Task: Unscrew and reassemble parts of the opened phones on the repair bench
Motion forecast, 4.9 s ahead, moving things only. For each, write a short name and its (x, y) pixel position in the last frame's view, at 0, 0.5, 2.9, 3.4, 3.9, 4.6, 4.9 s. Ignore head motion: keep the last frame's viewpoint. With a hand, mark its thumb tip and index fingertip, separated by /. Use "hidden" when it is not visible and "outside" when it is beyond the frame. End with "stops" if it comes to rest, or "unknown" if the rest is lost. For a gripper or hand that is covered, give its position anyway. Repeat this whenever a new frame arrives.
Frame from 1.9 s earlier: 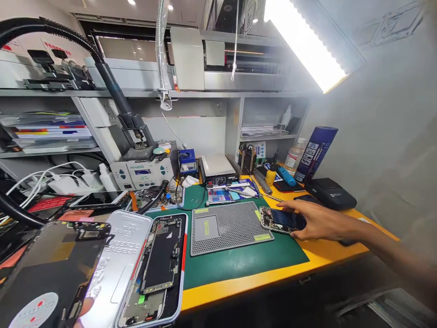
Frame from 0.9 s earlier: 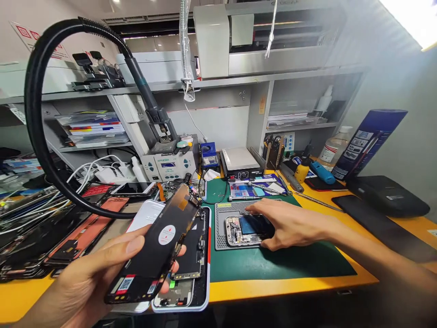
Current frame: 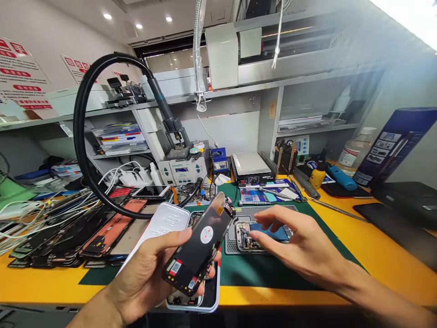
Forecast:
black phone screen assembly with round sticker: (201, 243) (231, 248) (238, 271) (237, 273) (236, 275) (257, 217) (252, 207)
left hand: (194, 232)/(213, 241) (226, 238)/(238, 244) unknown
right hand: (256, 233)/(255, 223) (260, 237)/(259, 231) (260, 248)/(266, 254) (267, 256)/(270, 261) (275, 254)/(275, 267) (300, 225)/(294, 218) (302, 235)/(294, 217)

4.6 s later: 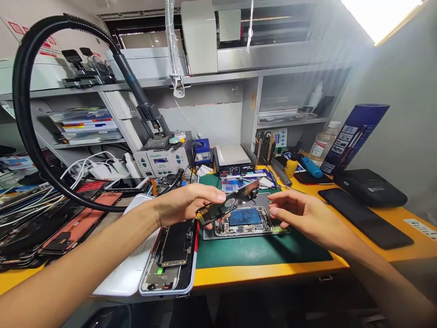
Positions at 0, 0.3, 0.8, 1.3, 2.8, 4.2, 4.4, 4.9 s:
black phone screen assembly with round sticker: (229, 201) (225, 193) (206, 195) (202, 191) (216, 183) (243, 194) stops
left hand: (228, 200)/(234, 205) (225, 189)/(232, 197) (204, 191)/(212, 195) (202, 186)/(208, 190) (215, 175)/(224, 185) (236, 196)/(234, 193) (226, 196)/(224, 199) (223, 200)/(225, 202)
right hand: (268, 208)/(266, 203) (271, 217)/(267, 202) (262, 235)/(244, 207) (250, 233)/(262, 228) (260, 244)/(249, 215) (260, 182)/(258, 197) (260, 184)/(259, 198) (264, 184)/(261, 197)

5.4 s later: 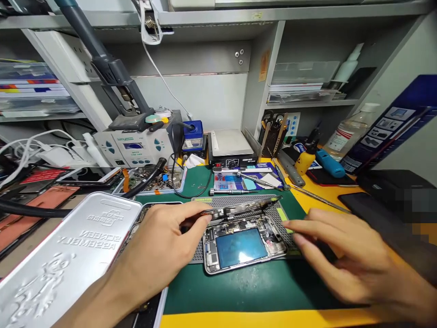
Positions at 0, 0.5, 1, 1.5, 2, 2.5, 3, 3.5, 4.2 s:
black phone screen assembly with round sticker: (236, 210) (240, 216) (239, 216) (240, 218) (234, 217) (234, 215) (235, 216) (236, 219) (236, 220)
left hand: (214, 219)/(217, 215) (219, 228)/(221, 217) (216, 226)/(222, 217) (215, 226)/(225, 217) (217, 220)/(226, 215) (215, 220)/(223, 219) (215, 222)/(226, 218) (213, 226)/(226, 222) (210, 224)/(224, 222)
right hand: (301, 237)/(288, 230) (288, 235)/(267, 222) (290, 235)/(264, 224) (291, 233)/(264, 223) (292, 236)/(263, 225) (307, 231)/(275, 222) (292, 234)/(262, 223) (295, 239)/(264, 227) (295, 240)/(265, 227)

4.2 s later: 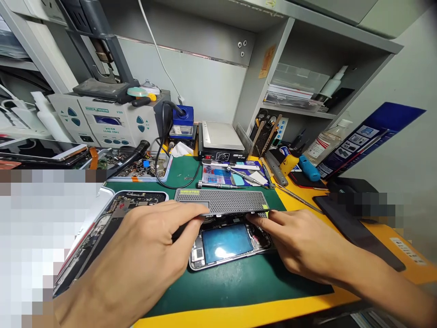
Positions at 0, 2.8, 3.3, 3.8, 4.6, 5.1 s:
right hand: (277, 235)/(250, 222) (284, 223)/(264, 221) (282, 223)/(261, 220) (275, 232)/(251, 222) (278, 239)/(254, 229) (273, 235)/(251, 227)

